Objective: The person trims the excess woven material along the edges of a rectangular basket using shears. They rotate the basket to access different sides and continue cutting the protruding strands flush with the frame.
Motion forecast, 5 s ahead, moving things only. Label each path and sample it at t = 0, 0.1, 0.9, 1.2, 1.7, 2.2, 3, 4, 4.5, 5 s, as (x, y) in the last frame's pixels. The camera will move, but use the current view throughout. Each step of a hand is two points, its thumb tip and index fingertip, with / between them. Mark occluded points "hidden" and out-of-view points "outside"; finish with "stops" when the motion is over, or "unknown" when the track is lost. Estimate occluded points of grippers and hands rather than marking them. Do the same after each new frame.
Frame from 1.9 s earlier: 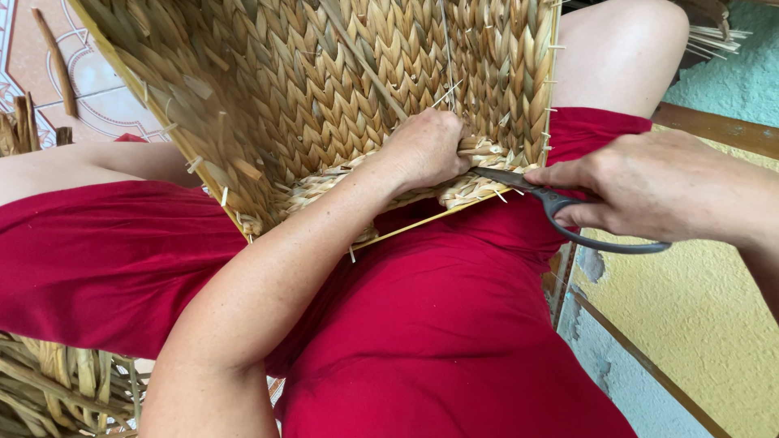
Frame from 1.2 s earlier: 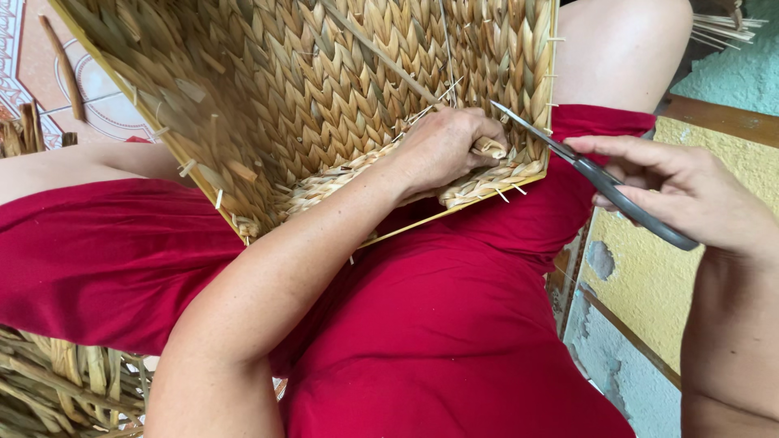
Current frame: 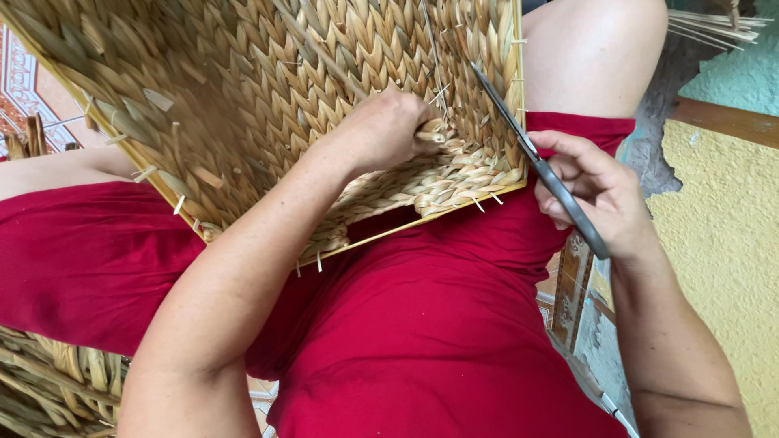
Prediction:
black metal shears: (542, 167) (545, 178) (526, 189) (528, 187) (523, 177) (516, 177) (542, 183) (481, 161) (488, 171) (503, 178)
bunch of dried strand offcuts: (392, 118) (390, 127) (425, 111) (405, 94) (414, 105) (418, 101) (423, 106) (420, 89) (396, 56) (406, 108)
left hand: (434, 145)/(417, 145) (438, 158)/(434, 139) (461, 140)/(463, 129) (433, 101)/(444, 81) (446, 126)/(443, 118) (454, 122)/(452, 114) (459, 123)/(449, 117) (452, 117)/(440, 105) (424, 72)/(425, 62) (440, 134)/(425, 122)
right hand: (542, 204)/(535, 138) (547, 232)/(545, 150) (539, 227)/(533, 168) (544, 224)/(534, 161) (533, 230)/(534, 157) (523, 225)/(521, 152) (569, 247)/(557, 157) (471, 209)/(494, 148) (486, 200)/(479, 150) (507, 232)/(514, 157)

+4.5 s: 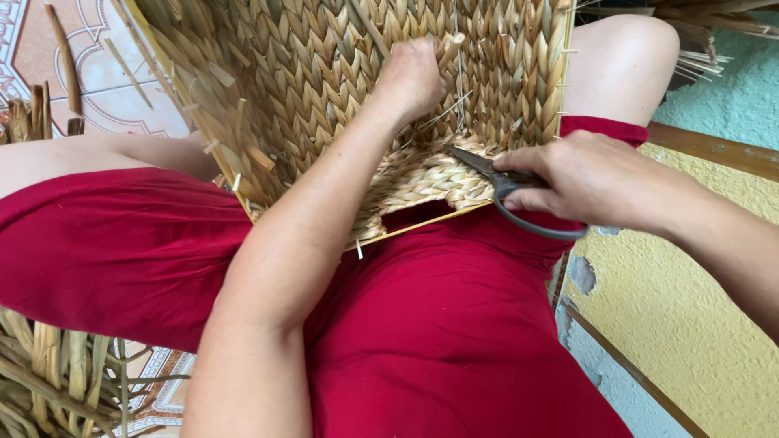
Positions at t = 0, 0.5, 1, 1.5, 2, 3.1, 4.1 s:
black metal shears: (504, 184) (518, 191) (488, 185) (498, 190) (485, 187) (479, 174) (527, 213)
bunch of dried strand offcuts: (411, 68) (415, 118) (416, 115) (410, 115) (411, 111) (402, 79) (372, 149)
left hand: (438, 86)/(438, 76) (448, 146)/(432, 133) (445, 139)/(436, 123) (424, 138)/(420, 135) (432, 148)/(431, 127) (416, 98)/(414, 90) (421, 181)/(403, 156)
right hand: (502, 212)/(494, 163) (522, 243)/(527, 172) (490, 217)/(484, 170) (508, 251)/(508, 164) (489, 239)/(493, 165) (484, 209)/(477, 162) (553, 269)/(530, 175)

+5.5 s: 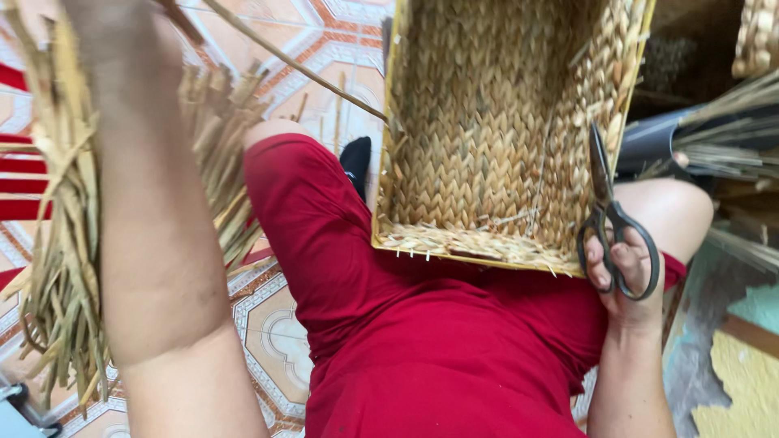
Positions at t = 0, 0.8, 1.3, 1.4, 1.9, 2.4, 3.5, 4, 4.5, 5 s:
rectangular woven basket: (505, 128) (503, 121) (503, 119) (503, 118) (497, 114) (547, 139) (495, 200) stops
black metal shears: (607, 213) (586, 218) (585, 218) (583, 214) (578, 208) (627, 232) (558, 325) (544, 290) (504, 275) (494, 279)
bunch of dried strand offcuts: (195, 15) (209, 43) (204, 32) (206, 32) (213, 33) hidden hidden hidden hidden hidden
right hand: (621, 248)/(602, 220) (598, 247)/(587, 226) (595, 244)/(583, 220) (595, 242)/(583, 219) (593, 235)/(581, 212) (633, 262)/(624, 239) (564, 373)/(539, 304) (549, 328)/(536, 268) (501, 301)/(492, 258) (499, 296)/(478, 266)

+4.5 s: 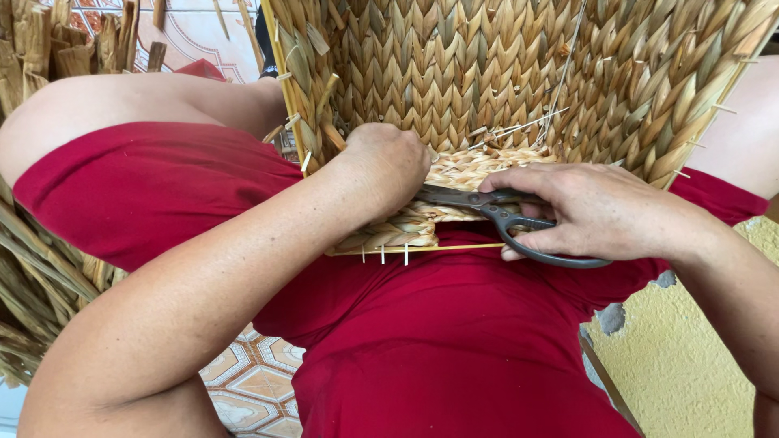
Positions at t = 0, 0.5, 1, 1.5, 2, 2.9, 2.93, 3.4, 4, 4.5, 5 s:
black metal shears: (499, 212) (485, 212) (510, 172) (514, 170) (530, 180) (497, 181) (497, 181) (506, 178) (502, 180) stops
left hand: (404, 182)/(406, 163) (397, 186)/(399, 169) (417, 137)/(419, 111) (434, 142)/(440, 131) (441, 148)/(442, 138) (436, 146)/(442, 135) (437, 144)/(442, 133) (425, 152)/(430, 140) (426, 155)/(438, 131) (431, 155)/(442, 132) (424, 149)/(429, 134)
right hand: (498, 253)/(483, 183) (494, 238)/(464, 194) (501, 230)/(512, 147) (505, 216)/(523, 150) (533, 223)/(548, 158) (503, 202)/(494, 169) (503, 203)/(494, 169) (505, 227)/(516, 162) (495, 226)/(501, 171) (491, 220)/(497, 167) (495, 199)/(483, 159)

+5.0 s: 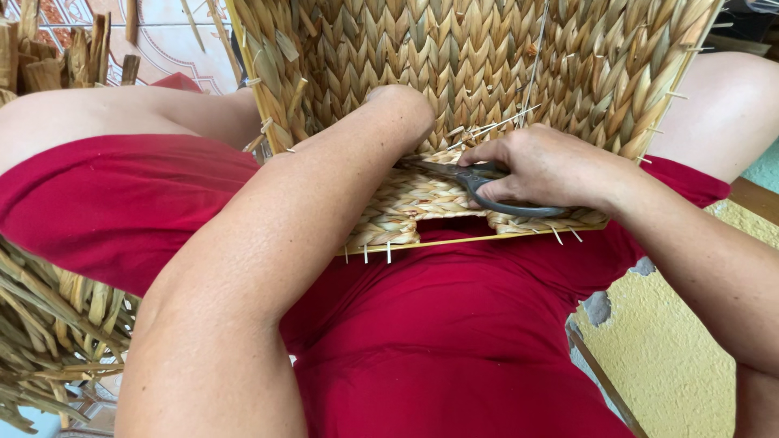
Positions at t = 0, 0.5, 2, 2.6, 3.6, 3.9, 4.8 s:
black metal shears: (475, 179) (473, 178) (486, 177) (587, 190) (516, 179) (518, 179) (531, 175)
left hand: (403, 153)/(407, 137) (401, 155)/(407, 143) (403, 148)/(405, 140) (455, 113)/(479, 120) (485, 132)/(485, 124) (490, 126)/(487, 124) (480, 125)/(473, 121)
right hand: (473, 200)/(460, 161) (472, 208)/(462, 167) (493, 203)/(489, 172) (591, 269)/(612, 162) (517, 205)/(515, 166) (526, 203)/(517, 167) (534, 218)/(541, 156)

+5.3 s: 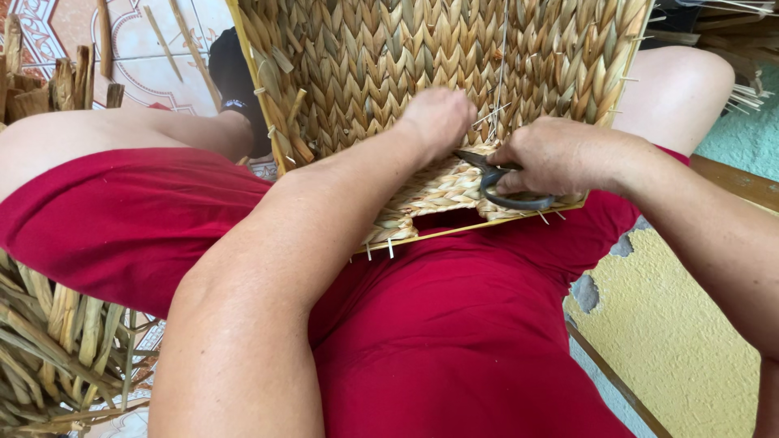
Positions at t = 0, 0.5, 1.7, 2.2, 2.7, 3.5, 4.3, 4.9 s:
rectangular woven basket: (435, 100) (435, 100) (294, 9) (367, 46) (363, 60) stops
black metal shears: (493, 174) (632, 145) (504, 152) (396, 218) (567, 186) (519, 220) (538, 230) (572, 194)
left hand: (455, 117)/(449, 118) (465, 23)/outside unknown
right hand: (493, 191)/(489, 167) (641, 184)/(645, 113) (483, 192)/(520, 116) (409, 246)/(392, 196) (559, 251)/(560, 169) (529, 249)/(486, 193) (545, 278)/(497, 197) (581, 258)/(572, 164)

